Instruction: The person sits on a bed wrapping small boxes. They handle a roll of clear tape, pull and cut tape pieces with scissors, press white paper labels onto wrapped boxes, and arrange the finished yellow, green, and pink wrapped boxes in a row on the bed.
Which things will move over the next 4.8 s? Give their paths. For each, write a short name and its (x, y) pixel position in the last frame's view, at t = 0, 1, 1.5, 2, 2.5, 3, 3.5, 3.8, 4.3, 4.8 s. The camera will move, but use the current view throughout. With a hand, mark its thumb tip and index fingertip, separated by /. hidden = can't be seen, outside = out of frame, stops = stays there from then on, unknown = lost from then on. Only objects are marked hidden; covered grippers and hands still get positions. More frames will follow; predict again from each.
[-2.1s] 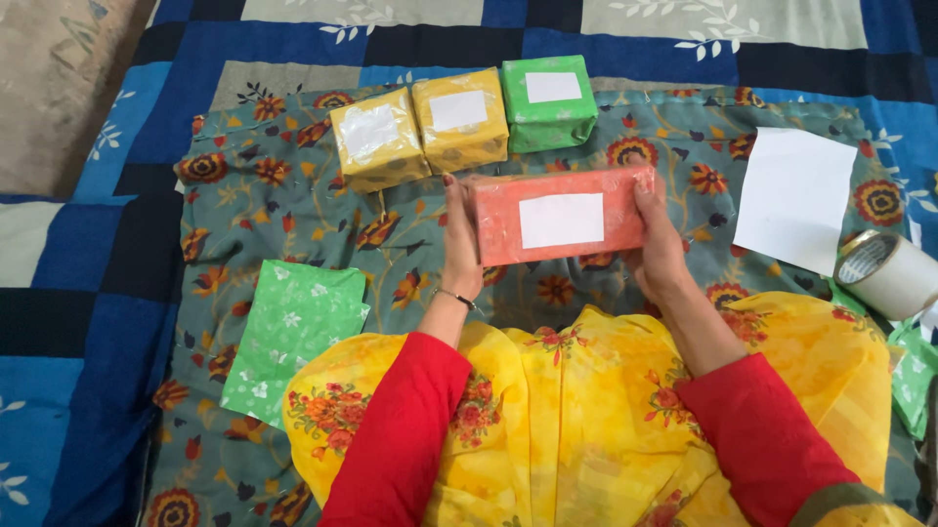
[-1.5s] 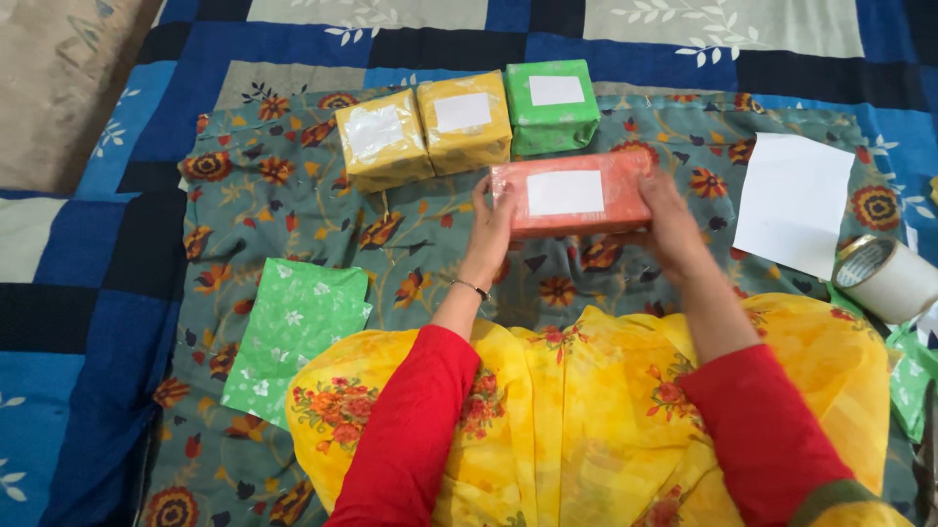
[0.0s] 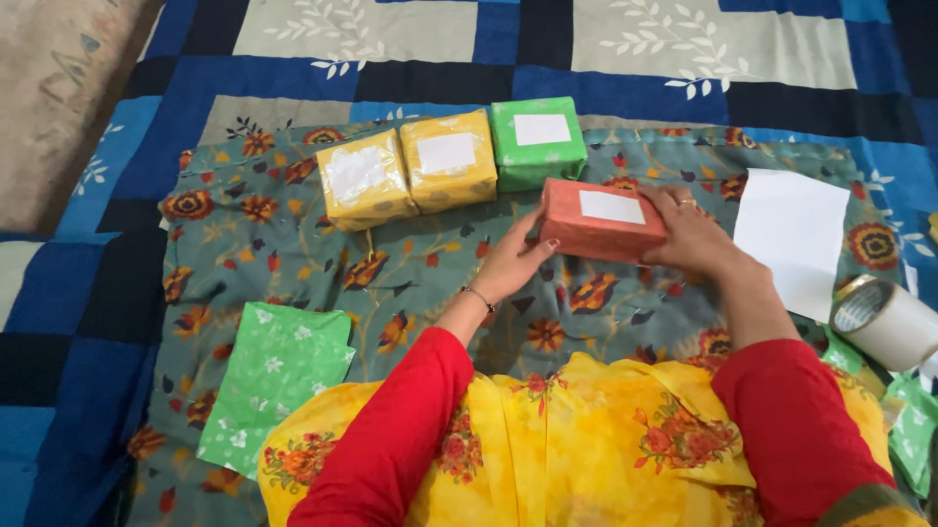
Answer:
pink wrapped box: (602, 221) (613, 211) (467, 244) (437, 243) (437, 243) (436, 230) (432, 230) (430, 226) (435, 230) (453, 226)
green wrapped box: (538, 141) (549, 138) (554, 140) (554, 140) (597, 113) (550, 204) (535, 206) (538, 199) (540, 203) (555, 203)
yellow wrapped box: (365, 180) (365, 180) (365, 180) (378, 167) (387, 158) (395, 155) (395, 155) (395, 155) (416, 153) (421, 158)
yellow wrapped box: (448, 160) (441, 148) (427, 146) stops
left hand: (555, 244)/(544, 205) (524, 185)/(533, 87) (415, 270)/(401, 214) (362, 175)/(349, 178) (380, 177)/(353, 175) (416, 269)/(367, 208) (415, 264)/(357, 201) (414, 218)/(348, 186) (370, 178)/(381, 176) (432, 266)/(375, 190)
right hand: (646, 267)/(641, 190) (658, 231)/(653, 164) (501, 269)/(489, 203) (559, 155)/(616, 112) (613, 110)/(617, 115) (571, 209)/(579, 209) (548, 211)/(557, 214) (590, 178)/(589, 178) (563, 168)/(555, 145) (578, 170)/(576, 147)

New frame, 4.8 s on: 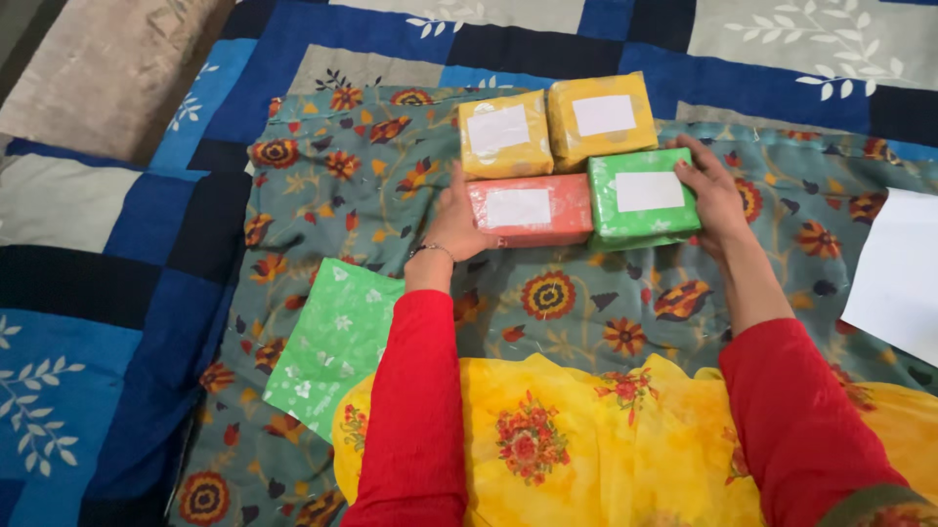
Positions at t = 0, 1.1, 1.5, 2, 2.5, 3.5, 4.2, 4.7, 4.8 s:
left hand: (500, 249)/(448, 163) (513, 197)/(483, 140) (506, 182)/(468, 128) (490, 167)/(462, 147) (545, 198)/(532, 142) (560, 173)/(535, 124) (565, 192)/(610, 159) stops
right hand: (677, 165)/(675, 138) (654, 161)/(658, 122) (673, 151)/(677, 120) (666, 162)/(662, 135) (608, 187)/(615, 140) (617, 177)/(629, 125) (720, 188)/(669, 152) stops

